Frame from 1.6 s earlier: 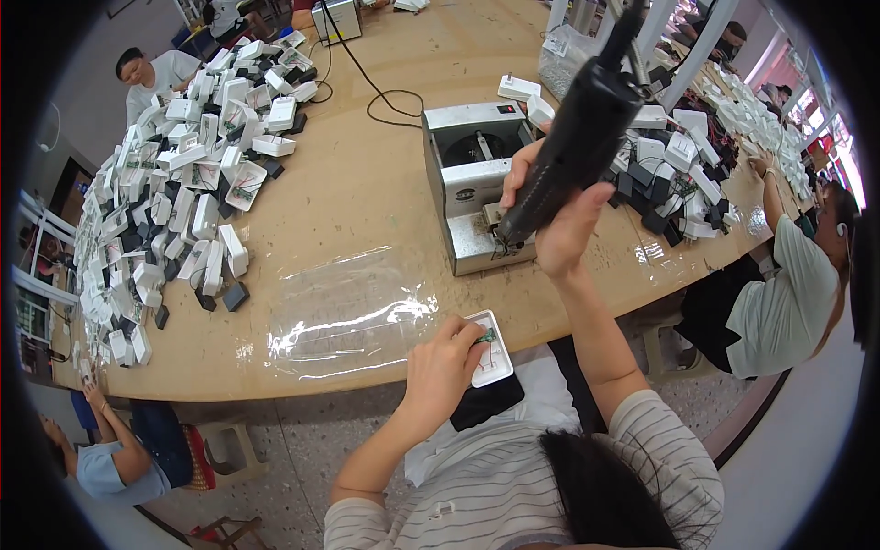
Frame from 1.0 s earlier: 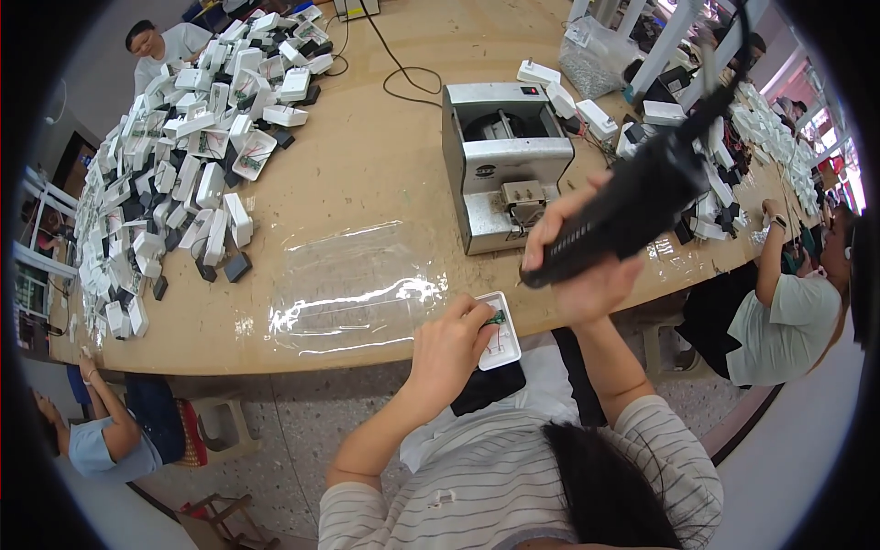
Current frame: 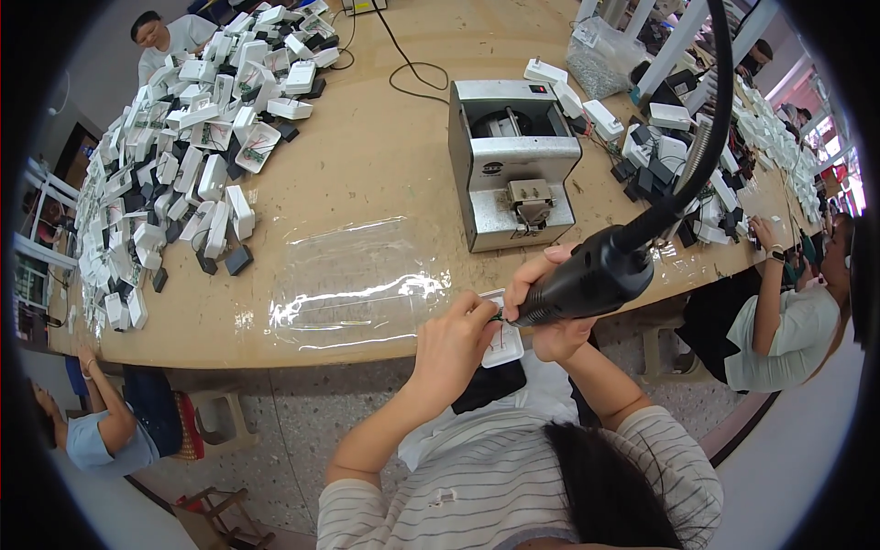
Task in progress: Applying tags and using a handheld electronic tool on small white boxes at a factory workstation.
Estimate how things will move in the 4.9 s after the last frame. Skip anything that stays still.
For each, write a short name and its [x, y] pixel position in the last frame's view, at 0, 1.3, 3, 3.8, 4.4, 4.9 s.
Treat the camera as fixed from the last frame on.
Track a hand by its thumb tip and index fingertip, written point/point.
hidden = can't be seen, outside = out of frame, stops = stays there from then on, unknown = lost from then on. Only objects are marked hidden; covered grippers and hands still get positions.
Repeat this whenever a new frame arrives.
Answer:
left hand: [495, 326]/[490, 314] [469, 344]/[474, 311] [406, 329]/[400, 289] [463, 345]/[461, 314] [477, 334]/[473, 316] [485, 327]/[474, 313]
right hand: [591, 329]/[534, 242] [563, 108]/[567, 82] [481, 374]/[476, 353] [477, 376]/[474, 326] [480, 378]/[487, 311] [500, 244]/[539, 196]

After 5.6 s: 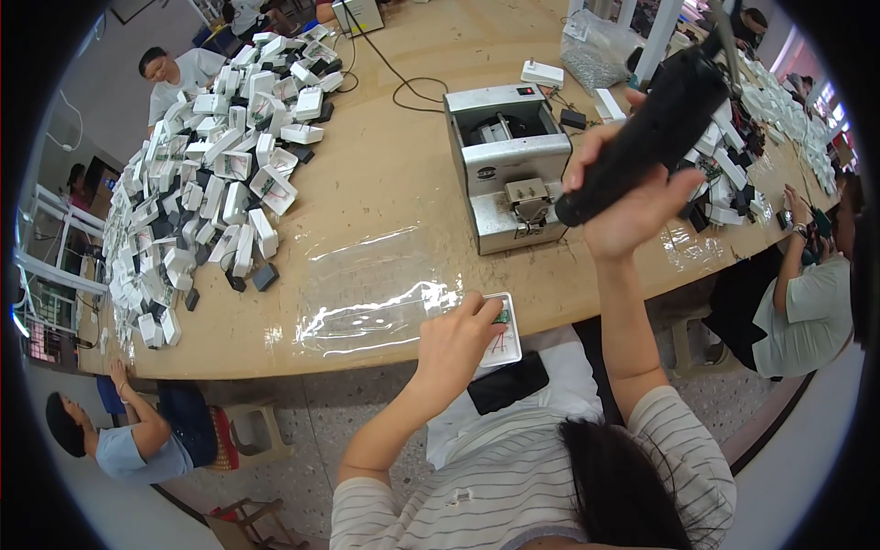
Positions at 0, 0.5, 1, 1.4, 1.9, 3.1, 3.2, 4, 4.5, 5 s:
left hand: [501, 327]/[493, 313] [502, 327]/[493, 312] [501, 328]/[496, 309] [502, 327]/[494, 311] [503, 325]/[496, 307] [344, 257]/[338, 232] [266, 206]/[255, 172] [583, 326]/[574, 255] [483, 349]/[492, 356] [476, 365]/[477, 322]
right hand: [702, 176]/[619, 91] [635, 144]/[543, 95] [581, 160]/[540, 104] [619, 265]/[541, 176] [576, 304]/[521, 218] [591, 247]/[555, 197] [591, 200]/[578, 171] [643, 195]/[655, 171] [553, 370]/[560, 350] [505, 381]/[491, 348]

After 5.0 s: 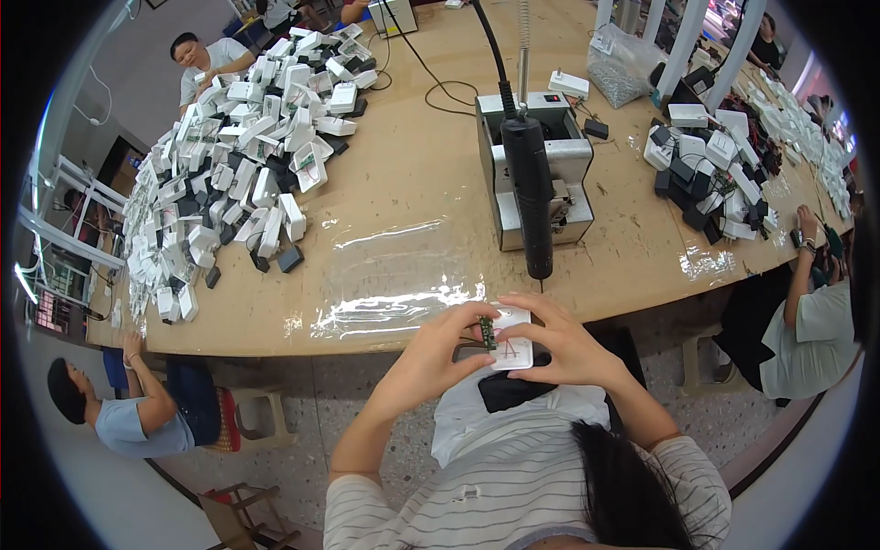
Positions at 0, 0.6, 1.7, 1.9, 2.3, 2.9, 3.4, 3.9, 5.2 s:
left hand: [491, 355]/[495, 313] [515, 336]/[511, 317] [516, 331]/[506, 317] [519, 328]/[508, 314] [523, 327]/[512, 313] stops
right hand: [517, 375]/[507, 341] [519, 371]/[521, 300] [566, 203]/[574, 177] [654, 148]/[615, 103] [645, 120]/[583, 74] [635, 129]/[584, 82] [596, 165]/[578, 97] [611, 303]/[577, 190] [591, 316]/[552, 223]

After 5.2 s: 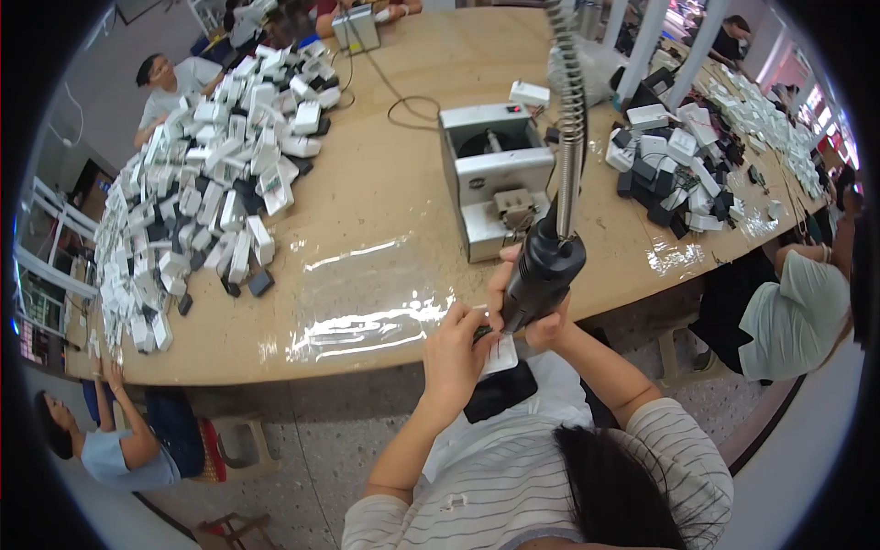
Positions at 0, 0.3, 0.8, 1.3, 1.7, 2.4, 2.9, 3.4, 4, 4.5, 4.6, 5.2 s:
left hand: [495, 337]/[483, 323] [363, 303]/[357, 282] [442, 322]/[442, 300] [508, 399]/[515, 382] [558, 325]/[541, 261] [445, 352]/[442, 321] [458, 331]/[463, 304] [477, 333]/[478, 311] [481, 333]/[478, 321] stops
right hand: [559, 323]/[514, 236] [575, 267]/[544, 214] [541, 118]/[544, 106] [526, 123]/[540, 111] [613, 259]/[616, 185] [488, 372]/[488, 353] [487, 364]/[472, 339] [487, 370]/[485, 309] [499, 246]/[521, 207] [621, 216]/[583, 154] [659, 203]/[589, 129] [609, 167]/[524, 126]

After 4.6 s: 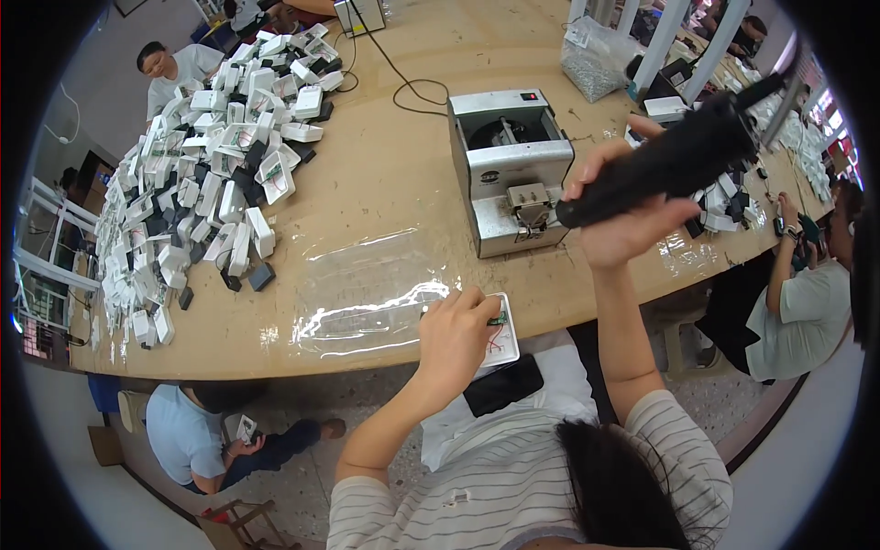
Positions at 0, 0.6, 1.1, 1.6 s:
right hand: [691, 210]/[618, 121] [639, 165]/[546, 113] [584, 177]/[550, 119] [638, 244]/[545, 167]

